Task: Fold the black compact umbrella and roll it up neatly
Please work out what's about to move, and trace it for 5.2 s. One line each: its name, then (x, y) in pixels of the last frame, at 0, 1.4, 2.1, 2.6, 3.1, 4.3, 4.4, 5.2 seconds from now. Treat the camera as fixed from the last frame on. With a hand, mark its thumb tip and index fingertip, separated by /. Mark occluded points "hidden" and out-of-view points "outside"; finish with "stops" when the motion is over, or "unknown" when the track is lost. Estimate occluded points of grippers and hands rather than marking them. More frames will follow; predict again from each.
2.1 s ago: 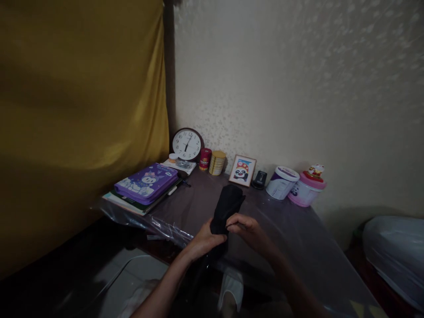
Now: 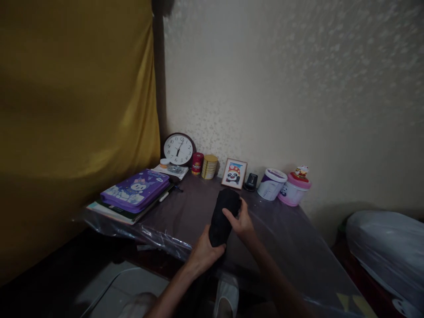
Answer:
black compact umbrella: (222, 221) (222, 226) (234, 231) (231, 230) (225, 226) (226, 227) (226, 230) (227, 234)
left hand: (223, 245)/(218, 232) (220, 230)/(226, 253) (230, 257)/(221, 241) (226, 252)/(217, 239) (220, 247)/(211, 235) (216, 250)/(210, 237) (215, 252)/(210, 239) (210, 253)/(209, 242)
right hand: (225, 210)/(239, 197) (243, 200)/(237, 200) (252, 199)/(253, 198) (252, 199)/(251, 198) (249, 206)/(246, 201) (247, 206)/(249, 200) (249, 204)/(251, 201) (249, 207)/(248, 210)

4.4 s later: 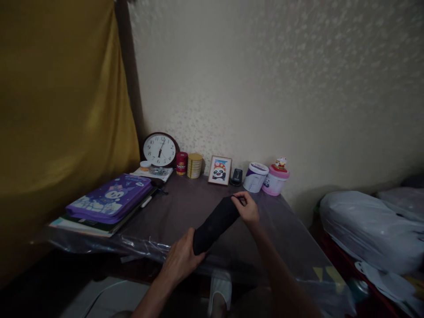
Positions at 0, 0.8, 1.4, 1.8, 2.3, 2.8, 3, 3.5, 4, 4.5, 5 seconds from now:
black compact umbrella: (213, 227) (214, 231) (210, 219) (212, 219) (216, 218) (221, 206) (214, 212) (222, 219) (221, 214) (218, 206) (210, 208)
left hand: (203, 250)/(198, 239) (198, 252)/(197, 242) (207, 232)/(204, 225) (213, 241)/(210, 229) (215, 245)/(206, 230) (221, 242)/(213, 230) (220, 244)/(215, 240) (226, 251)/(212, 237) (228, 247)/(205, 224) (220, 234)/(202, 214) (214, 235)/(197, 218)
right hand: (234, 199)/(235, 196) (234, 202)/(233, 204) (224, 204)/(218, 209) (213, 202)/(210, 207) (214, 204)/(218, 200) (216, 203)/(222, 200) (227, 201)/(221, 201) (221, 211)/(222, 208) (216, 215)/(226, 201) (219, 205)/(224, 196) (211, 206)/(217, 197)

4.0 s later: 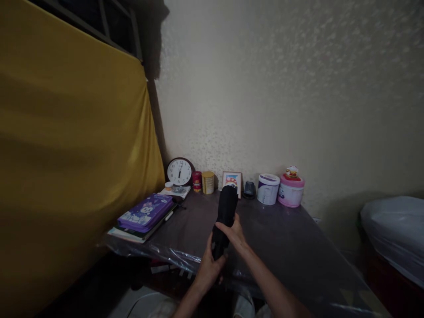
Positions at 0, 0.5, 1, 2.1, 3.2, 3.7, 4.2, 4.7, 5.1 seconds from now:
black compact umbrella: (224, 223) (221, 216) (215, 218) (208, 220) (204, 218) (222, 224) (216, 216) (215, 210) (209, 207)
left hand: (229, 252)/(211, 232) (223, 241)/(209, 224) (219, 242)/(206, 228) (212, 242)/(202, 228) (207, 239)/(205, 236) (215, 248)/(212, 241) (211, 238)/(210, 242) (202, 235)/(211, 239) (199, 233)/(207, 239)
right hand: (218, 223)/(229, 211) (221, 215)/(228, 207) (215, 215)/(222, 209) (215, 215)/(217, 219) (226, 217)/(228, 220) (228, 213)/(228, 213) (247, 218)/(248, 218) (252, 214)/(252, 216) (256, 211)/(256, 213)

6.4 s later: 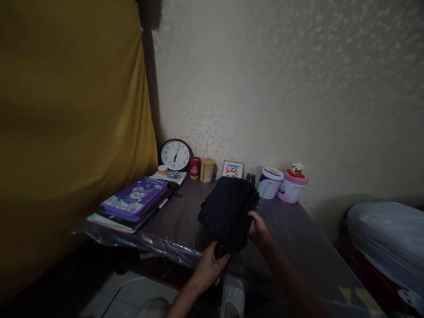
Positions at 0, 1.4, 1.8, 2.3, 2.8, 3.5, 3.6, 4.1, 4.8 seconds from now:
black compact umbrella: (229, 214) (244, 245) (246, 251) (244, 255) (240, 255) (244, 250) (244, 249) (243, 246) (241, 246)
left hand: (230, 253)/(225, 243) (221, 271)/(222, 257) (217, 279)/(224, 264) (214, 279)/(221, 270) (209, 267)/(213, 255) (222, 232)/(225, 231) (221, 233)/(226, 233) (221, 231)/(223, 231) (216, 215)/(215, 216)

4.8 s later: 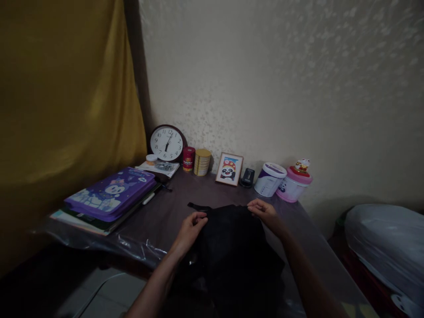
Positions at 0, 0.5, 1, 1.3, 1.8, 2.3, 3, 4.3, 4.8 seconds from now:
black compact umbrella: (236, 256) (236, 257) (236, 258) (236, 258) (237, 258) (236, 258) (234, 261) (235, 265) (236, 264)
left hand: (209, 218)/(207, 218) (205, 217)/(202, 224) (205, 215)/(202, 222) (207, 215)/(204, 221) (204, 216)/(203, 218) (200, 219)/(205, 223) (226, 245)/(231, 232) (208, 236)/(205, 224) (206, 236)/(205, 227)
right hand: (249, 208)/(249, 208) (247, 207)/(246, 208) (245, 207)/(244, 210) (241, 213)/(241, 211) (252, 216)/(247, 213) (244, 210)/(244, 213) (235, 209)/(236, 214) (276, 251)/(263, 238) (262, 225)/(256, 223)

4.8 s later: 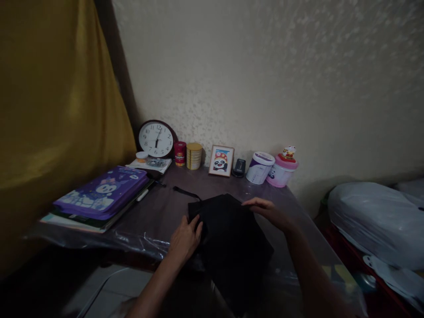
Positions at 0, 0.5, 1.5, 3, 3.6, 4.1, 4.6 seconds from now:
black compact umbrella: (229, 244) (226, 242) (228, 243) (234, 238) (223, 234) (224, 237) (226, 236)
left hand: (201, 223)/(200, 216) (194, 218)/(194, 212) (208, 230)/(206, 215) (202, 224)/(192, 215) (196, 221)/(186, 214) (196, 223)/(188, 216) (196, 224)/(188, 216)
right hand: (251, 208)/(246, 207) (235, 197)/(233, 198) (230, 205)/(228, 206) (256, 217)/(253, 220) (259, 219)/(251, 205) (256, 216)/(249, 211) (247, 203)/(243, 200)

